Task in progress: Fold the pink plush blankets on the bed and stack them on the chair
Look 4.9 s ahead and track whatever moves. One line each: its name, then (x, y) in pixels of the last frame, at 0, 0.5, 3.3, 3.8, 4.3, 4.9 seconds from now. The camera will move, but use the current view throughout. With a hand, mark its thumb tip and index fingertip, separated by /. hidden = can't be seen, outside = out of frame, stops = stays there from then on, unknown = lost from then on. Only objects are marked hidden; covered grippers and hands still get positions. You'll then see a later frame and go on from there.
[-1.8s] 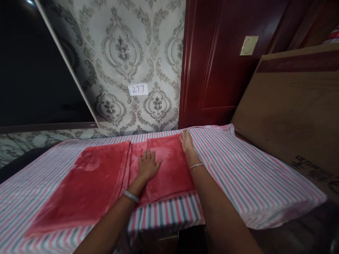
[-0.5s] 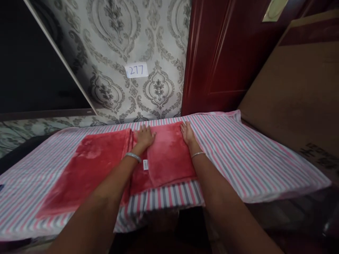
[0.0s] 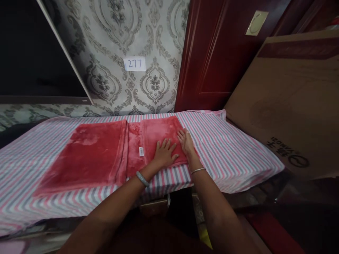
pink plush blanket: (127, 152) (128, 151) (97, 159) (97, 157) (93, 156) (140, 156)
left hand: (177, 155)/(175, 145) (149, 165)/(150, 154) (62, 156)/(67, 153) (55, 158)/(64, 155) (61, 158)/(63, 149) (122, 188)/(118, 168)
right hand: (188, 131)/(185, 128) (185, 132)/(185, 128) (154, 146)/(157, 142) (151, 147)/(154, 144) (120, 163)/(128, 144) (174, 134)/(175, 130)

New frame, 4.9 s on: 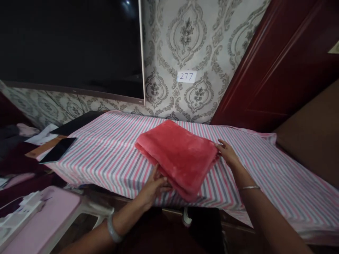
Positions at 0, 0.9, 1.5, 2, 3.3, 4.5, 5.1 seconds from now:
pink plush blanket: (179, 155) (176, 153) (178, 148) stops
left hand: (167, 179)/(159, 161) (150, 136)/(146, 134) (148, 158)/(145, 161) (151, 152)/(147, 158) (177, 157)/(175, 145) (183, 163)/(186, 154) (184, 162)/(186, 152)
right hand: (215, 144)/(216, 140) (204, 153)/(216, 142) (208, 143)/(211, 141) (220, 166)/(216, 166) (185, 160)/(184, 149) (191, 138)/(192, 132) (192, 138)/(193, 132)

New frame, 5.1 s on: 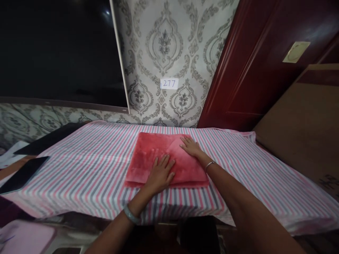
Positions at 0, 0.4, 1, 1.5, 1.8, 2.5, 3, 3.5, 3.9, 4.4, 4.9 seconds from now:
left hand: (173, 172)/(174, 161) (155, 168)/(152, 155) (155, 170)/(153, 156) (156, 170)/(152, 158) (151, 177)/(151, 165) (151, 176)/(151, 164) (152, 169)/(152, 158) (157, 170)/(157, 159) (157, 171)/(157, 158) (161, 167)/(160, 156) (162, 165)/(162, 153)
right hand: (181, 145)/(181, 138) (151, 153)/(147, 145) (174, 141)/(175, 138) (149, 148)/(145, 143) (142, 149)/(139, 142) (147, 140)/(149, 136) (161, 167)/(161, 156) (190, 170)/(191, 158) (188, 168)/(189, 158) (164, 166)/(165, 154) (165, 167)/(165, 156)

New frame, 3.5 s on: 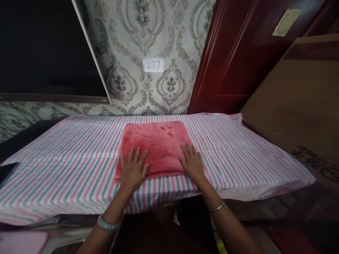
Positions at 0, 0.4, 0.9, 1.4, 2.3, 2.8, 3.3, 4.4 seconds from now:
left hand: (146, 163)/(146, 151) (146, 163)/(145, 151) (151, 160)/(149, 148) (152, 157)/(151, 144) (141, 136)/(140, 128) (140, 133)/(137, 128) (138, 132)/(136, 127) (147, 157)/(148, 144)
right hand: (181, 158)/(181, 146) (179, 156)/(179, 146) (154, 158)/(155, 145) (155, 159)/(155, 147) (165, 136)/(165, 127) (169, 138)/(170, 131) (168, 136)/(169, 129) (158, 155)/(156, 145)

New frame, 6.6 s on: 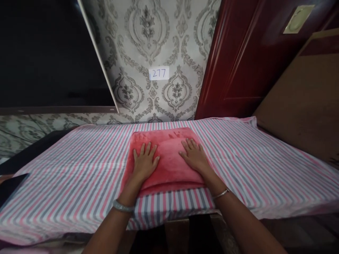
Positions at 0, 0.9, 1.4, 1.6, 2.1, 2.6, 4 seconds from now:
left hand: (157, 156)/(156, 145) (156, 139)/(153, 131) (157, 142)/(154, 135) (157, 143)/(154, 136) (157, 144)/(153, 135) (159, 145)/(162, 139) (145, 168)/(142, 156)
right hand: (180, 151)/(182, 142) (164, 140)/(161, 133) (177, 133)/(178, 132) (177, 133)/(179, 132) (178, 133)/(179, 133) (151, 153)/(149, 144) (152, 153)/(151, 144)

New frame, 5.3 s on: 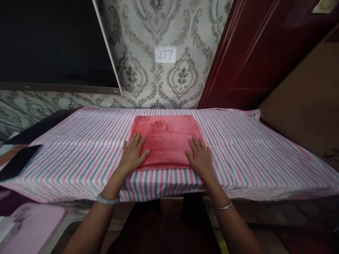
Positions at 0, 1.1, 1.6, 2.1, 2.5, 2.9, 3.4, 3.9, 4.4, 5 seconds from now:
left hand: (147, 149)/(145, 137) (149, 167)/(150, 155) (141, 154)/(144, 143) (148, 147)/(147, 137) (150, 146)/(147, 136) (150, 146)/(148, 136) (151, 147)/(148, 136) (152, 150)/(151, 139) (163, 169)/(162, 152) (153, 171)/(152, 156)
right hand: (188, 151)/(189, 140) (159, 141)/(158, 132) (179, 132)/(180, 125) (162, 128)/(163, 122) (190, 127)/(194, 122) (166, 153)/(165, 142) (182, 152)/(183, 142) (180, 152)/(179, 141) (167, 161)/(162, 152) (136, 141)/(132, 134)

